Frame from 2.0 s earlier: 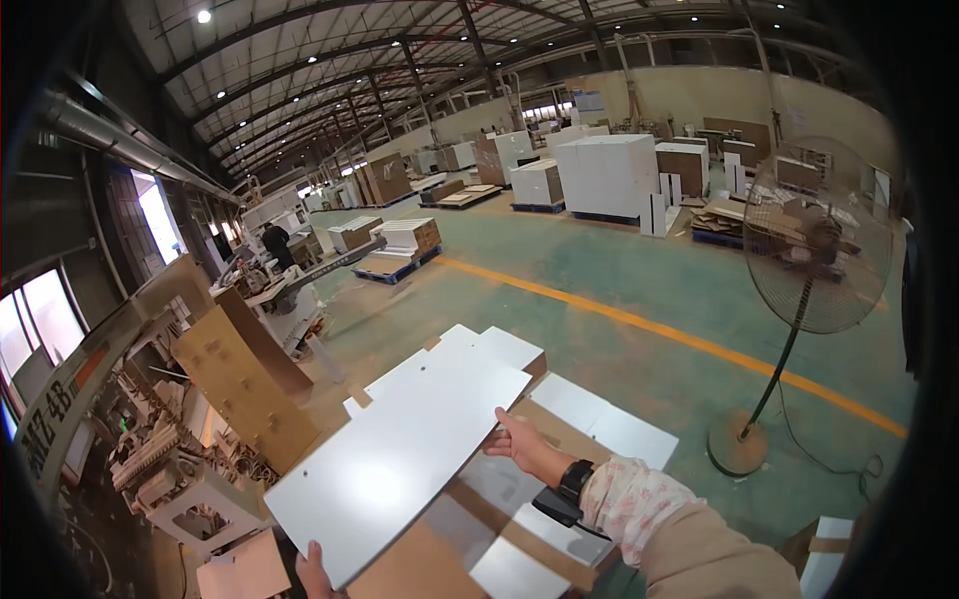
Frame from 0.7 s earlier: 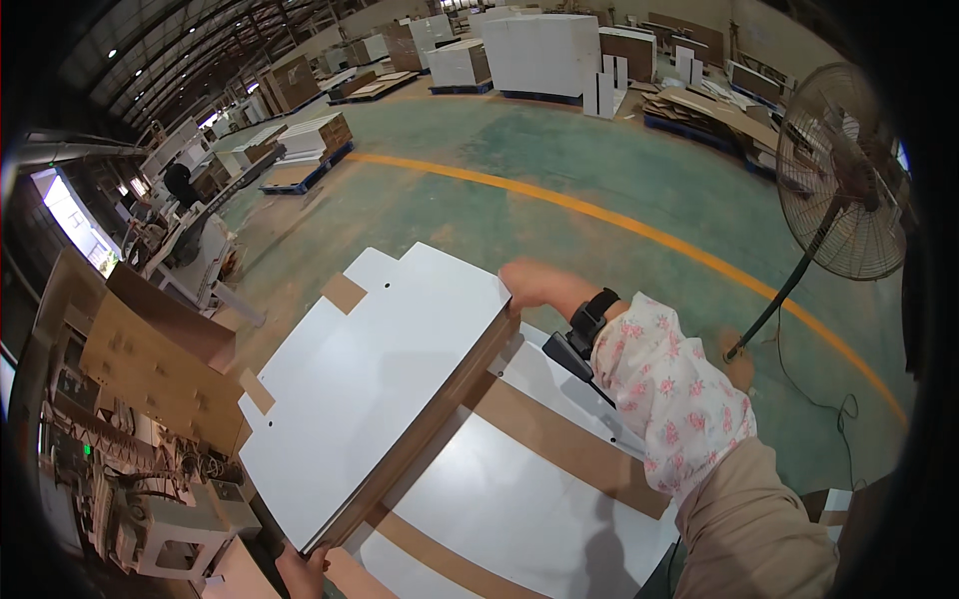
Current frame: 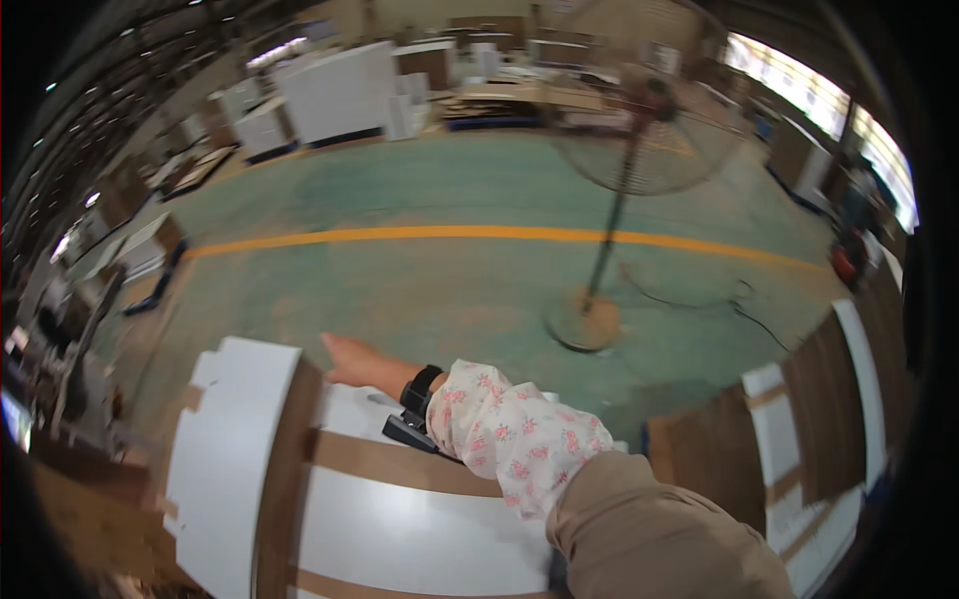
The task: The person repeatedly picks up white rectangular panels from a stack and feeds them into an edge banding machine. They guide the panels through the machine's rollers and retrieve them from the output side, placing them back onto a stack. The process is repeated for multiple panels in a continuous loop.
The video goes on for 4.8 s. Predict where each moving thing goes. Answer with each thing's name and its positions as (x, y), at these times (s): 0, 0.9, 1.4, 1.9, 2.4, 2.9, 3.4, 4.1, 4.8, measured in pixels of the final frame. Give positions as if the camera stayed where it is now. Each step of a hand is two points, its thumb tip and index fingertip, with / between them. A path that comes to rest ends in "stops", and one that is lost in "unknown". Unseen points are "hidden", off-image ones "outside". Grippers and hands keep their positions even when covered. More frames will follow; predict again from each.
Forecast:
left hand: outside (660, 569)/(654, 575) (818, 314)/(800, 300) (810, 305)/(802, 300) (841, 287)/(834, 283) (807, 480)/(802, 471) unknown
right hand: (339, 372)/(335, 336) (852, 487)/(850, 493) (850, 483)/(853, 484) (849, 487)/(851, 489) (852, 491)/(850, 491) unknown

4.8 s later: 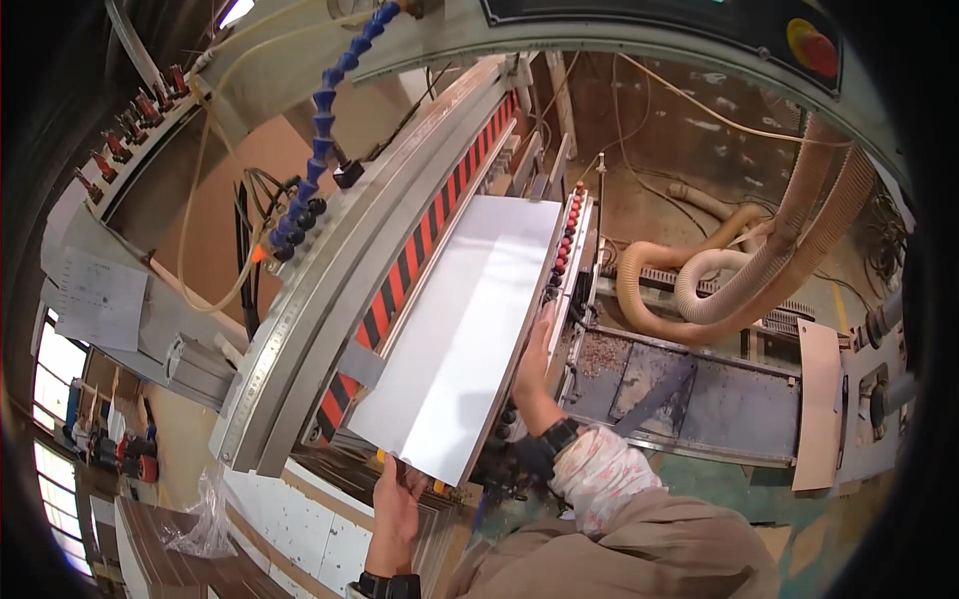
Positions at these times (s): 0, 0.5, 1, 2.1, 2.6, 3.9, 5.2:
white rectangular panel: (462, 329) (457, 336) (458, 330) (490, 315) (480, 329) (467, 326) (493, 287)
left hand: (386, 459)/(404, 452) (410, 474)/(410, 461) (474, 475)/(404, 457) (428, 557)/(424, 548) (434, 549)/(427, 535) (489, 414)/(475, 386) (467, 405)/(475, 390)
right hand: (543, 312)/(548, 301) (516, 337)/(531, 320) (510, 330)/(529, 307) (536, 312)/(553, 295) (520, 330)/(537, 311) (660, 357)/(652, 358) (493, 363)/(487, 355)

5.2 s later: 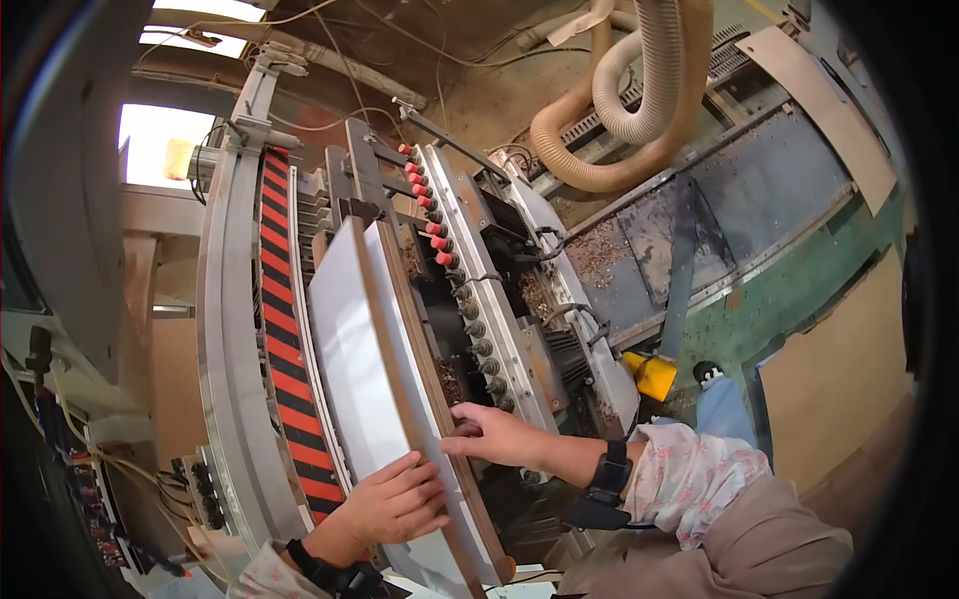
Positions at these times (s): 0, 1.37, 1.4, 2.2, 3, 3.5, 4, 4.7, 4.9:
white rectangular panel: (420, 382) (413, 391) (412, 388) (411, 385) (410, 368) (588, 328) hidden hidden hidden
white rectangular panel: (364, 389) (361, 379) (358, 378) (340, 377) (356, 368) (366, 359) hidden hidden hidden
left hand: (445, 516)/(440, 499) (421, 534)/(420, 515) (422, 533)/(422, 514) (401, 554)/(391, 530) (437, 526)/(434, 510) (452, 503)/(455, 486) (614, 547)/(618, 510) unknown
right hand: (447, 444)/(449, 422) (406, 455)/(431, 398) (406, 452)/(433, 399) (426, 443)/(423, 396) (418, 417)/(424, 405) (626, 389)/(609, 373) unknown

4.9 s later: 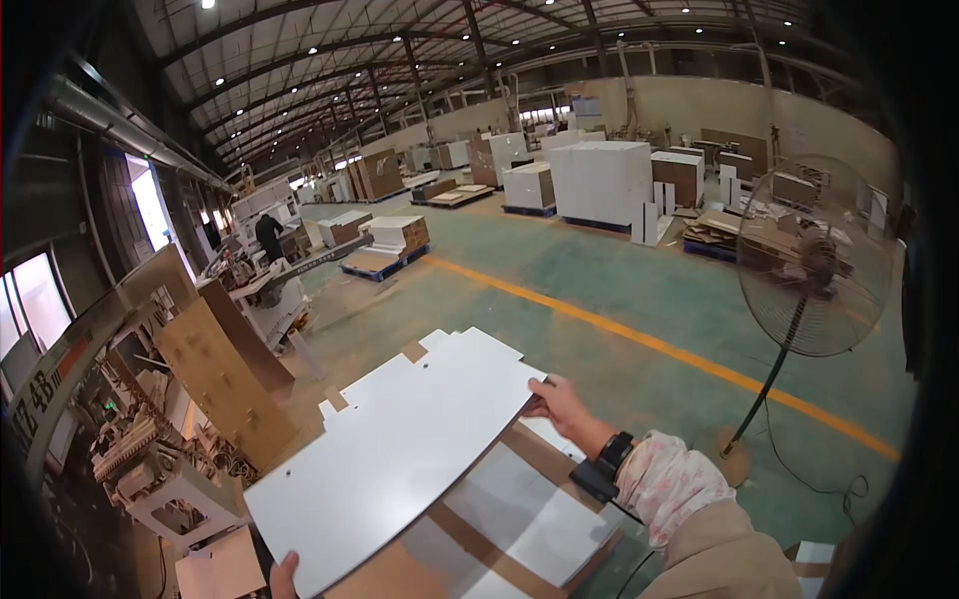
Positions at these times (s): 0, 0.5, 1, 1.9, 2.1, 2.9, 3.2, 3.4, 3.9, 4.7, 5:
white rectangular panel: (393, 454) (421, 376) (429, 402) (414, 407) (407, 410) (412, 405) (422, 399) (425, 396) (456, 369) hidden hidden
left hand: (291, 554)/(298, 541) (328, 434)/(336, 436) (304, 445)/(309, 456) (304, 428)/(322, 421) (302, 442)/(316, 430) (343, 497)/(343, 493) (340, 502)/(329, 498) (343, 499)/(329, 495) (416, 534)/(413, 523) unknown
right hand: (530, 381)/(526, 386) (517, 338)/(521, 345) (524, 346)/(524, 349) (531, 348)/(534, 349) (540, 347)/(547, 343) (542, 348)/(545, 344) (528, 349)/(527, 351) (527, 350)/(527, 352) (635, 443)/(630, 437) unknown

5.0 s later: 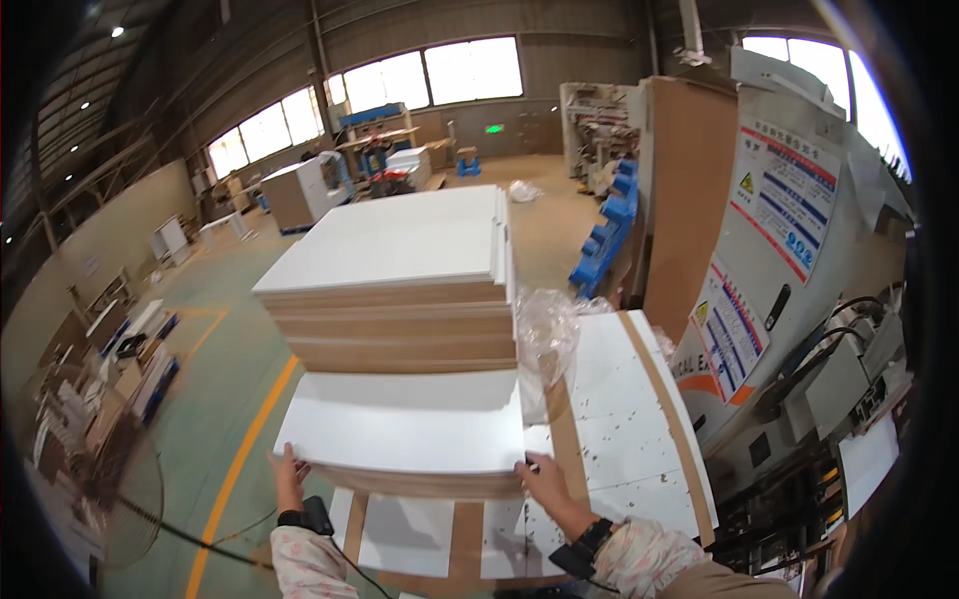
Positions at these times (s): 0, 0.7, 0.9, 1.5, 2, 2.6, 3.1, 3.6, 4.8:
white rectangular panel: (405, 422) (438, 428) (490, 430) hidden hidden hidden hidden hidden (868, 463)
left hand: (292, 449)/(276, 449) (293, 500)/(292, 482) (329, 537)/(325, 513) (667, 572)/(665, 557) (811, 530)/(798, 529) (833, 494)/(828, 501) (838, 483)/(837, 484) (845, 496)/(840, 492) (762, 532)/(761, 537)
right hand: (518, 465)/(524, 459) (535, 454)/(533, 456) (545, 445)/(535, 447) (819, 557)/(811, 549) unknown

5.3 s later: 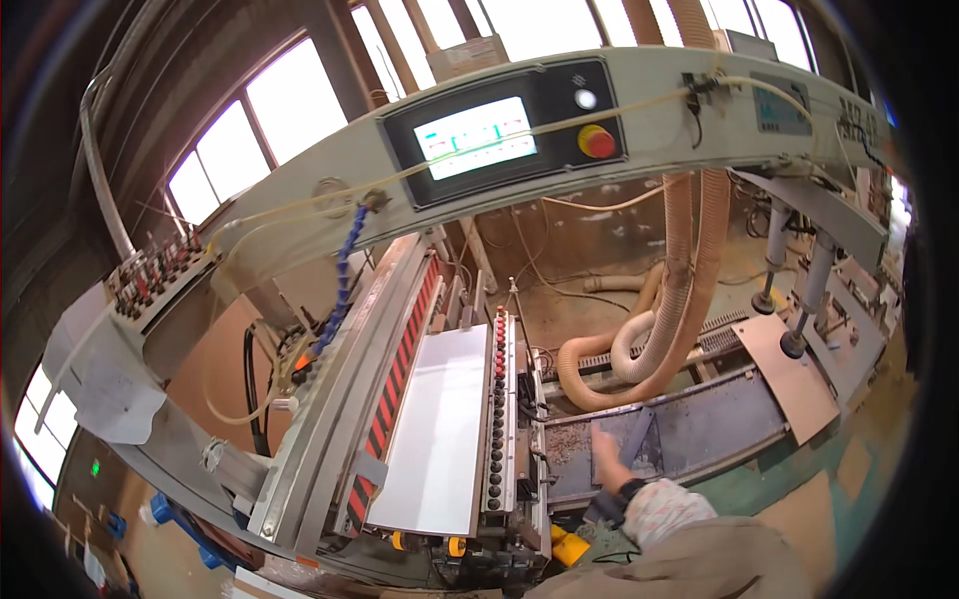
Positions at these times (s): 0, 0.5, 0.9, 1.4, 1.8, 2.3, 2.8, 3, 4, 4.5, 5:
white rectangular panel: hidden hidden hidden hidden hidden (388, 448) (387, 448) (377, 443) (372, 451) (517, 436) (707, 459)
white rectangular panel: (437, 427) (437, 427) (447, 411) (447, 412) (453, 401) (448, 381) (459, 381) (455, 374) (466, 378) (485, 364) hidden
left hand: outside (479, 499)/(472, 484) (486, 471)/(480, 464) (482, 461)/(476, 456) (475, 459)/(478, 450) (457, 456)/(453, 442) (458, 455)/(457, 441) (451, 449)/(441, 436) (454, 454)/(448, 443) (468, 451)/(469, 447) (541, 478)/(540, 484)
right hand: (598, 424)/(590, 435) (645, 445)/(639, 451) (650, 462)/(639, 466) (564, 474)/(554, 479) (497, 451)/(486, 455) (475, 439)/(472, 431) (475, 422)/(465, 423) (479, 423)/(468, 420) (460, 415)/(457, 420) (594, 438)/(585, 435) (719, 531)/(723, 519)

